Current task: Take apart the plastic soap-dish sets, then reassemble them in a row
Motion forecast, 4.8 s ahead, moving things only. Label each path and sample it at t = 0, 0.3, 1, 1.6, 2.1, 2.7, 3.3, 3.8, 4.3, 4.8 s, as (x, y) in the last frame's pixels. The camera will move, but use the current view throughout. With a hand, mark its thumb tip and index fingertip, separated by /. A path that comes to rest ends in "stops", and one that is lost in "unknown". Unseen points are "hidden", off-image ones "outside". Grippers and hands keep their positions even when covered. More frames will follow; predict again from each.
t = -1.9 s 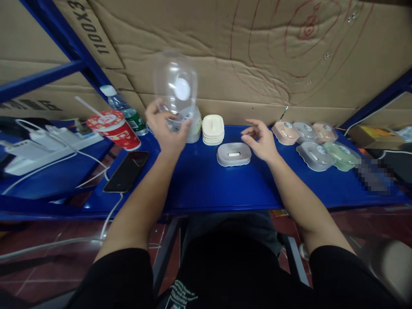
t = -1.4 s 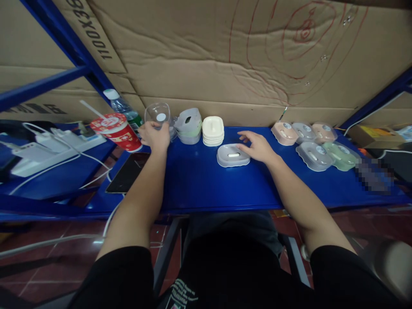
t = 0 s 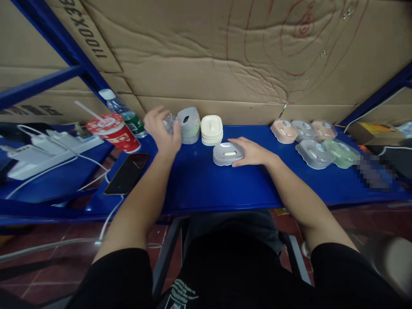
grey slotted soap tray: (228, 153) (229, 152) (231, 144) (232, 132) (184, 112) (182, 113) stops
cream soap-dish base: hidden hidden (228, 160) (228, 160) (227, 159) (223, 157) (222, 132) (213, 120) stops
left hand: (180, 123)/(170, 114) (227, 162)/(230, 142) (222, 154)/(227, 139) (222, 153)/(217, 140) (188, 125)/(175, 114) (190, 126)/(183, 113) (193, 129)/(183, 116) (194, 128)/(182, 117) (191, 126)/(179, 114) (207, 133)/(197, 121)
right hand: (232, 168)/(226, 140) (230, 166)/(225, 141) (235, 149)/(233, 137) (252, 120)/(243, 122) (239, 158)/(233, 153) (240, 166)/(237, 163) (236, 149)/(237, 145) (217, 131)/(214, 130) (227, 129)/(228, 118) (264, 137)/(276, 123)

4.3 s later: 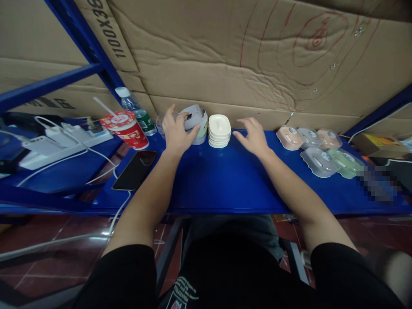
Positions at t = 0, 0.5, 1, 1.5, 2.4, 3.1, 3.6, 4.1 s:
clear plastic lid: (290, 136) (286, 132) (253, 145) (246, 150) hidden (170, 122) stops
pink slotted soap tray: (290, 139) (286, 135) (253, 148) (241, 160) (241, 160) (242, 164) (238, 163) (238, 161)
left hand: (201, 128)/(189, 115) (216, 136)/(207, 123) (219, 140)/(215, 130) (229, 151)/(232, 146) unknown
right hand: (235, 133)/(236, 122) (270, 142)/(282, 130) (249, 156)/(251, 139) (245, 162)/(238, 142) (242, 159)/(240, 146) (243, 174)/(238, 148) (240, 176)/(234, 156) (240, 171)/(238, 153)

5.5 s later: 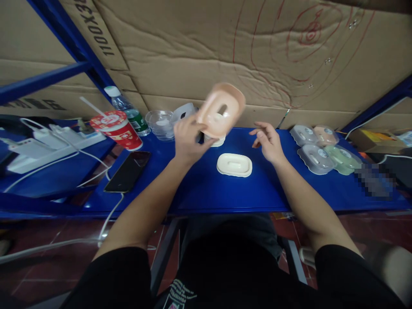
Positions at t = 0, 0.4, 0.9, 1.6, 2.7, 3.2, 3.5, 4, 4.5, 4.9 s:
pink slotted soap tray: (221, 110) (179, 105) (179, 107) (187, 103) (184, 102) (182, 105) stops
cream soap-dish base: (234, 165) (234, 166) (232, 156) (236, 139) (212, 121) stops
clear plastic lid: (316, 157) (316, 157) (316, 157) (316, 157) (316, 157) (316, 157) (316, 157) (298, 152) (251, 149) (237, 152)
grey slotted soap tray: (316, 160) (316, 160) (316, 160) (316, 160) (316, 160) (316, 160) (316, 160) (298, 155) (251, 153) (237, 162)
left hand: (216, 139)/(205, 128) (182, 117)/(166, 111) (191, 125)/(167, 110) (194, 126)/(179, 110) (192, 126)/(181, 107) (193, 127)/(175, 109) (193, 126)/(174, 108) (194, 126)/(177, 107) (203, 131)/(189, 111) (232, 162)/(234, 145)
right hand: (255, 132)/(250, 126) (242, 166)/(238, 155) (244, 156)/(237, 149) (248, 145)/(244, 133) (219, 129)/(226, 117) (244, 136)/(249, 124) (283, 126)/(289, 119) (254, 145)/(265, 130) (248, 160)/(251, 139) (233, 167)/(231, 140)

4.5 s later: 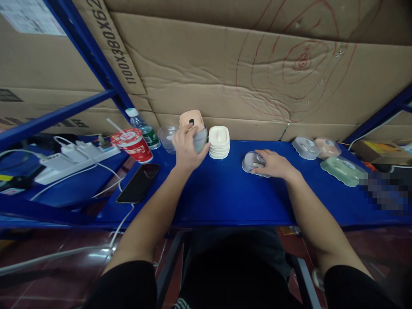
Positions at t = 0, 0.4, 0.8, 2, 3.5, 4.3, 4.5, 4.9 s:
clear plastic lid: (255, 161) (241, 165) hidden (169, 133) stops
grey slotted soap tray: (255, 165) (241, 174) (242, 172) (239, 172) (245, 153) (217, 133) (217, 133) (216, 123)
left hand: (209, 145)/(197, 127) (237, 174)/(238, 158) unknown
right hand: (252, 172)/(254, 152) (237, 178)/(235, 153) (240, 169)/(241, 144) (242, 187)/(235, 161) (254, 147)/(253, 143) (238, 166)/(236, 155) (238, 168)/(236, 157) (237, 173)/(234, 160)

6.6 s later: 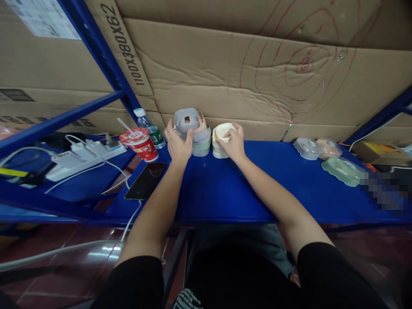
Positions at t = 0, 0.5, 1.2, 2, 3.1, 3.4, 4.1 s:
clear plastic lid: (307, 147) (307, 147) (304, 145) (266, 155) (196, 110) (169, 121) (174, 133)
grey slotted soap tray: (307, 150) (307, 150) (304, 148) (266, 158) (265, 160) (265, 160) (262, 158)
left hand: (192, 131)/(172, 119) (195, 133)/(174, 120) (195, 134)/(180, 122) (189, 132)/(172, 121) (203, 138)/(189, 130) (169, 129)/(158, 127) (173, 131)/(155, 124)
right hand: (217, 140)/(224, 138) (216, 144)/(224, 132) (296, 151)/(309, 144) (266, 164)/(266, 149) (275, 147)/(272, 138) (270, 148)/(271, 140) (259, 168)/(259, 151)

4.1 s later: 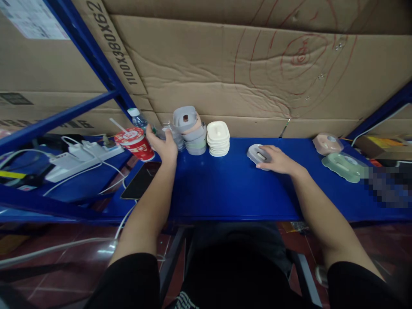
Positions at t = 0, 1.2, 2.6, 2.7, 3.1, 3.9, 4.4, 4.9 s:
grey slotted soap tray: (259, 155) (245, 158) hidden hidden (182, 113) stops
cream soap-dish base: hidden (241, 178) (234, 172) (235, 171) (239, 160) (216, 127) stops
left hand: (168, 131)/(150, 124) (232, 166)/(234, 149) unknown
right hand: (256, 166)/(256, 148) (256, 153)/(254, 150) (247, 185)/(239, 171) (247, 188)/(239, 170) (248, 169)/(247, 169) (228, 136)/(224, 134) (247, 141)/(249, 127) (302, 145)/(315, 144)

